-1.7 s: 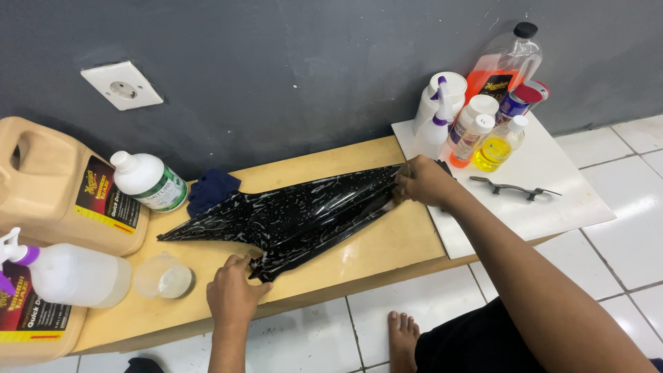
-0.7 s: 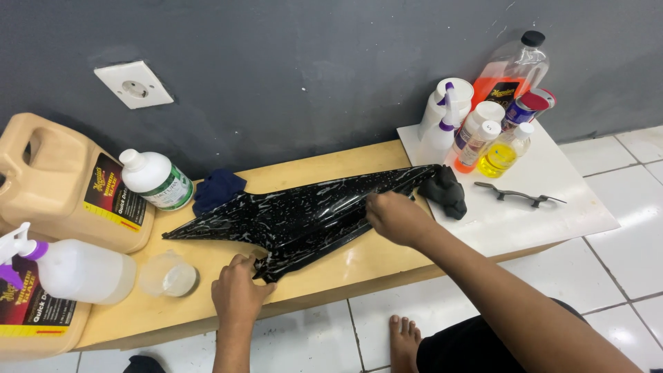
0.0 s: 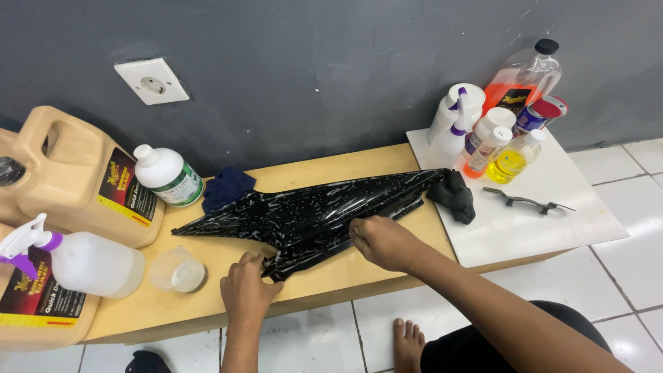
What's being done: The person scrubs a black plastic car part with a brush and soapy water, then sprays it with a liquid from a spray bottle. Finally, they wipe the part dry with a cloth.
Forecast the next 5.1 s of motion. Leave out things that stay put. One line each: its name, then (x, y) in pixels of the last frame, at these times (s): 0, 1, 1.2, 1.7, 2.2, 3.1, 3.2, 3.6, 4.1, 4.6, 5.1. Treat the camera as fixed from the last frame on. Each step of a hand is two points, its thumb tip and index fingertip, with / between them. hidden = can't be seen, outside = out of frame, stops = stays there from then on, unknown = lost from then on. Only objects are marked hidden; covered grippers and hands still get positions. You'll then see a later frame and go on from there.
small wooden-handled brush: hidden (327, 249) (351, 236) (318, 256) hidden hidden hidden (270, 276) (274, 276) (266, 281) (271, 278)
glossy black plastic body panel: (309, 219) (308, 218) (308, 218) (307, 219) (306, 219) (300, 220) (299, 222) (293, 222) stops
left hand: (282, 285)/(261, 256) (280, 285)/(262, 257) (281, 284)/(262, 257) (283, 283)/(263, 257) (279, 283)/(263, 258) (261, 289)/(263, 259) (265, 289)/(259, 257) (260, 293)/(255, 257) (256, 289)/(257, 257) (251, 281)/(259, 258) (247, 284)/(256, 259)
right hand: (352, 235)/(366, 244) (327, 242)/(325, 253) (351, 223)/(356, 241) (316, 259)/(329, 268) (342, 236)/(353, 247) (321, 247)/(332, 256) (309, 266)/(310, 263) (269, 280)/(267, 282) (275, 279)/(276, 280) stops

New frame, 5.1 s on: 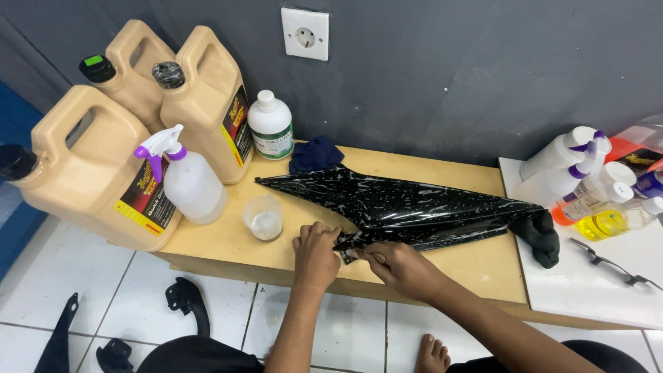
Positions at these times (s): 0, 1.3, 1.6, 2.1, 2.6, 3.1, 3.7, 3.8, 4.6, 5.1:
small wooden-handled brush: (362, 254) hidden (379, 250) (429, 233) (423, 208) (452, 203) (451, 202) (465, 203) (474, 199) (496, 195)
left hand: (326, 252)/(338, 231) (332, 246)/(338, 231) (333, 248)/(337, 231) (347, 268)/(338, 229) (346, 266)/(340, 233) stops
right hand: (366, 256)/(360, 256) (395, 243)/(404, 249) (381, 256)/(381, 256) (422, 222)/(429, 234) (423, 206)/(418, 212) (461, 186)/(453, 199) (458, 187)/(450, 201) (475, 184)/(466, 198) (484, 180)/(479, 194) (498, 185)/(499, 201)

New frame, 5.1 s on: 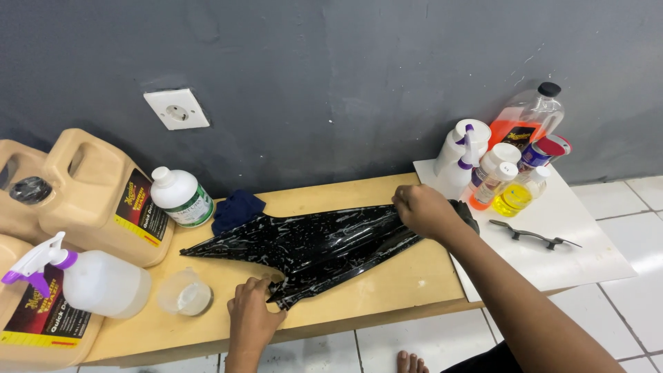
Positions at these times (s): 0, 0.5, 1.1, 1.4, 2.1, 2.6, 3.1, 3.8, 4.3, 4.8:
small wooden-handled brush: (399, 207) (403, 214) (417, 209) (418, 209) (428, 201) (455, 198) (430, 199) (422, 201) (419, 199) (385, 205)
right hand: (397, 198)/(404, 212) (411, 193)/(404, 208) (415, 199)/(414, 214) (429, 189)/(420, 197) (436, 184)/(429, 191) (461, 179)/(458, 191) (440, 183)/(433, 195) (423, 192)/(415, 199) (428, 184)/(419, 189) (385, 194)/(379, 210)

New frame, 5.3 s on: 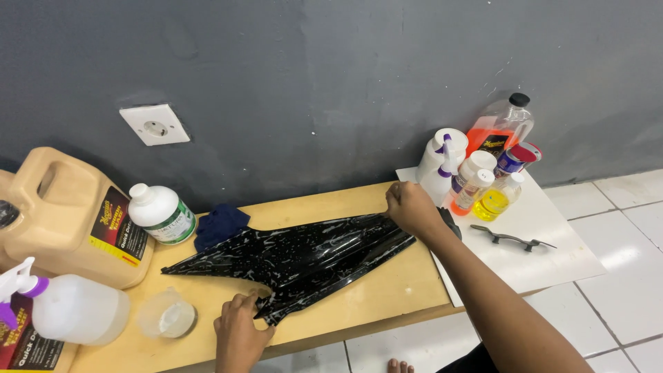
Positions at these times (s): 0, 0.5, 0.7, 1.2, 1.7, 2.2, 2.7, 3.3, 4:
small wooden-handled brush: (391, 210) (352, 224) (367, 223) (355, 219) (343, 228) (298, 235) (173, 286) (178, 295) (190, 285)
left hand: (273, 328)/(257, 297) (275, 327)/(259, 300) (276, 326)/(260, 297) (272, 323)/(262, 304) (274, 327)/(263, 297) (249, 322)/(248, 321) (186, 343)/(153, 339) (186, 314)/(147, 308) (212, 318)/(120, 288)
right hand: (392, 197)/(398, 210) (353, 207)/(350, 225) (371, 204)/(366, 215) (349, 221)/(355, 231) (341, 212)/(338, 230) (293, 222)/(301, 239) (160, 271)/(171, 292) (155, 291)/(160, 289) (182, 304)/(192, 280)

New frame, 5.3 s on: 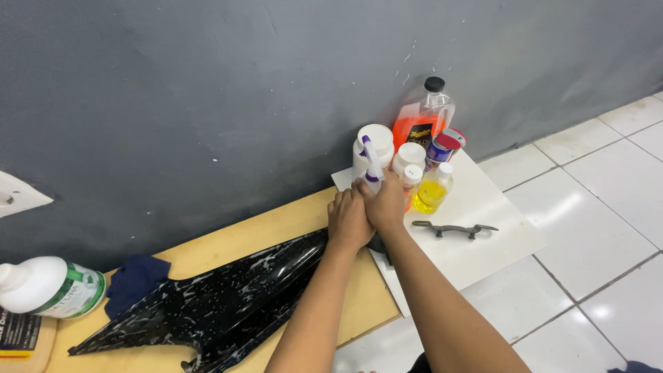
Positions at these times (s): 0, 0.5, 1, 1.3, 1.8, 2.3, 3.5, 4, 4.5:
translucent spray bottle with purple nozzle: (371, 182) (357, 185) (304, 249) (288, 353) outside outside (373, 335) (317, 367) outside
left hand: (369, 214)/(359, 191) (362, 210)/(342, 178) (341, 272)/(297, 233) outside/(289, 343) outside outside (398, 371)/(382, 339) outside/(329, 360) outside
right hand: (358, 181)/(373, 176) (341, 174)/(354, 165) (280, 241)/(301, 235) (260, 330)/(288, 328) outside outside (345, 292)/(348, 290) (279, 330)/(281, 333) (216, 361)/(217, 365)

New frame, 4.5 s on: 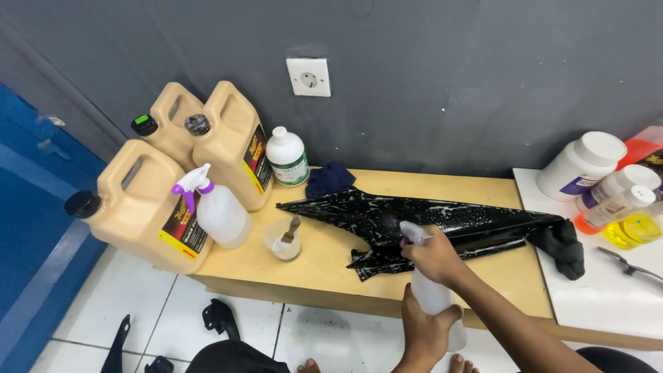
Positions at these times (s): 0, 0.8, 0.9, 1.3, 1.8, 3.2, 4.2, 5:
translucent spray bottle with purple nozzle: (430, 287) (390, 281) (388, 280) (398, 282) (433, 285) (571, 171) (572, 162) hidden
left hand: (458, 308)/(437, 291) (415, 293)/(398, 273) (412, 293)/(397, 272) (423, 297)/(405, 280) (461, 305)/(440, 285) (575, 194)/(556, 161) (540, 196)/(536, 185) (299, 248)/(263, 231)
right hand: (406, 252)/(407, 255) (358, 246)/(369, 247) (361, 247)/(367, 247) (378, 247)/(386, 247) (408, 244)/(410, 247) (572, 151)/(568, 139) (556, 152)/(542, 150) (288, 256)/(294, 226)

